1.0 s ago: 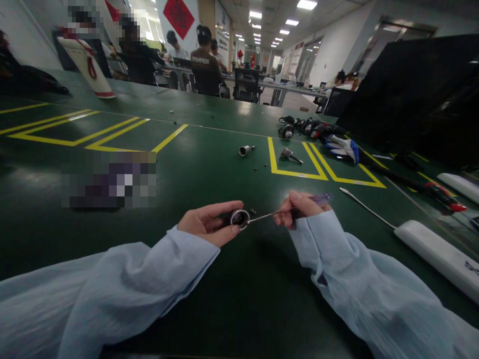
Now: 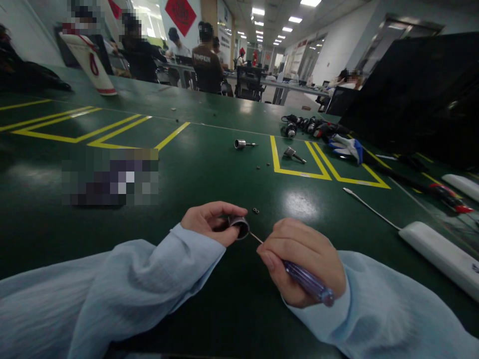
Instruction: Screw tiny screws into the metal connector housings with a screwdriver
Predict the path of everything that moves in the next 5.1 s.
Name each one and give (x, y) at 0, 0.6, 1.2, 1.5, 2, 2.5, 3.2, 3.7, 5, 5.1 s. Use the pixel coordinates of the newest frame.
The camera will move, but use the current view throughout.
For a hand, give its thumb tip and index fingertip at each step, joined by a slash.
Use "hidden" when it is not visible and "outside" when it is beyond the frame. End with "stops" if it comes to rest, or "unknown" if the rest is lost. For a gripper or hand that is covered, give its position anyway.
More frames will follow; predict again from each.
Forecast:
metal connector housing: (239, 227) (238, 229) (242, 224) (240, 216) (243, 219) (241, 225) (241, 226) (238, 226) (238, 217) (238, 217)
purple-handled screwdriver: (298, 274) (326, 217) (301, 201) (290, 205) (301, 242) (290, 274) (330, 250) (296, 206) (290, 255) (288, 261)
left hand: (243, 229)/(246, 214) (246, 229)/(244, 216) (246, 229)/(246, 211) (245, 224)/(243, 203) (246, 228)/(241, 208) (241, 226)/(238, 219) (242, 226)/(241, 220) (241, 226)/(236, 219) (245, 217)/(241, 202) (244, 217)/(241, 203)
right hand: (264, 256)/(257, 259) (295, 206)/(287, 220) (278, 194)/(280, 212) (278, 193)/(279, 211) (272, 236)/(265, 243) (260, 260)/(251, 261) (289, 234)/(277, 244) (272, 196)/(270, 209) (263, 246)/(256, 244) (260, 249)/(254, 246)

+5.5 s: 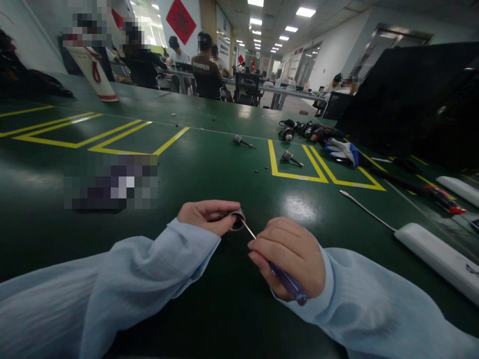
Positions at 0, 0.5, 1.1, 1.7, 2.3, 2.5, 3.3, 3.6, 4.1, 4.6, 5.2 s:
metal connector housing: (236, 219) (236, 220) (232, 190) (231, 164) stops
purple-handled screwdriver: (278, 273) (276, 279) (251, 223) (268, 176) (265, 173) (263, 176) (264, 174) (260, 172) (256, 177) (257, 172) (257, 171)
left hand: (240, 219)/(240, 205) (240, 218)/(240, 205) (235, 188)/(235, 179) (234, 173)/(234, 157) (240, 171)/(235, 164) (239, 171)/(233, 167) stops
right hand: (253, 257)/(248, 255) (250, 261)/(247, 260) (237, 212)/(237, 213) (252, 166)/(247, 168) (251, 165)/(245, 167) (247, 171)/(244, 171) (249, 172)/(246, 171) (251, 172)/(248, 172) (246, 175)/(243, 175) (251, 172)/(247, 171) (253, 171)/(249, 169)

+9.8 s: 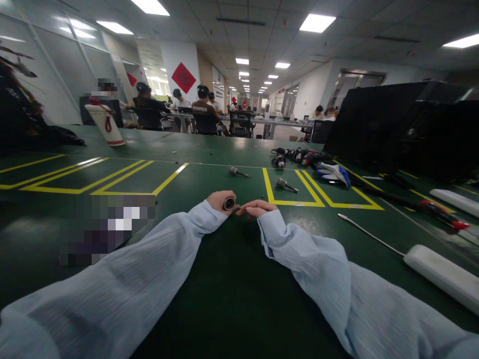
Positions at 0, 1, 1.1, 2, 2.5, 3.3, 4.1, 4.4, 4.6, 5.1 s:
metal connector housing: (229, 202) (227, 201) (228, 201) (232, 205) (230, 202) (228, 203) (230, 203) (229, 205) (228, 212) (215, 254)
purple-handled screwdriver: (254, 208) (254, 207) (254, 207) (255, 207) (256, 207) (255, 208) (255, 207) (259, 206) (265, 206) (286, 228)
left hand: (238, 207)/(234, 205) (239, 206)/(233, 204) (238, 206)/(233, 204) (237, 210)/(235, 207) (237, 208)/(233, 201) (236, 209)/(234, 204) (240, 211)/(236, 204) (239, 207)/(239, 208) (236, 215)/(237, 216) (245, 297)/(244, 294)
right hand: (246, 209)/(243, 209) (248, 208)/(245, 207) (248, 208)/(244, 207) (249, 209)/(244, 210) (250, 208)/(245, 209) (251, 209)/(247, 207) (249, 207)/(246, 207) (259, 203)/(257, 205) (265, 200)/(267, 206) (287, 222)/(286, 226)

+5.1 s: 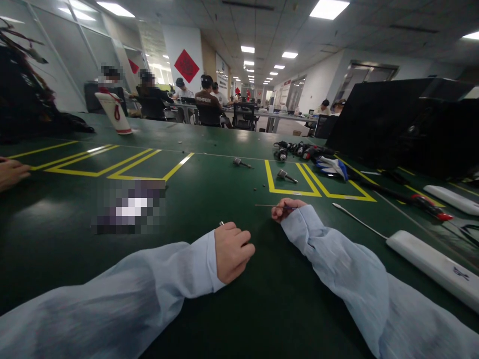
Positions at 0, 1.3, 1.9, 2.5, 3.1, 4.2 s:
metal connector housing: (222, 224) (232, 245) (235, 242) (245, 236) (246, 239) (234, 228)
purple-handled screwdriver: (283, 206) (279, 224) (278, 234) (277, 224) (277, 224) (274, 262)
left hand: (246, 257)/(245, 256) (229, 253)/(241, 242) (236, 249)/(243, 236) (244, 245)/(251, 229) (246, 250)/(254, 232) (236, 232)/(241, 216)
right hand: (283, 202)/(283, 205) (265, 223)/(265, 235) (261, 235)/(263, 247) (262, 221)/(263, 234) (259, 224)/(262, 237) (254, 257)/(247, 252)

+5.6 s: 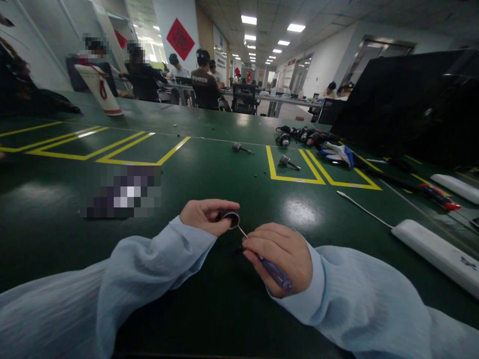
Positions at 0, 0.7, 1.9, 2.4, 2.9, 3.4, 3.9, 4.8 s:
metal connector housing: (230, 219) (230, 220) (234, 233) (237, 223) (235, 230) stops
purple-handled screwdriver: (269, 266) (269, 264) (279, 227) (293, 239) (281, 249) (279, 261) (280, 261) (279, 267)
left hand: (234, 220)/(238, 206) (235, 218)/(238, 206) (240, 237)/(242, 224) (241, 232)/(242, 210) (240, 227)/(243, 214) stops
right hand: (248, 254)/(242, 251) (250, 257)/(242, 254) (256, 224)/(256, 240) (269, 232)/(260, 238) (257, 243)/(250, 244) (255, 251)/(248, 249) (254, 253)/(247, 251) (253, 257)/(248, 254)

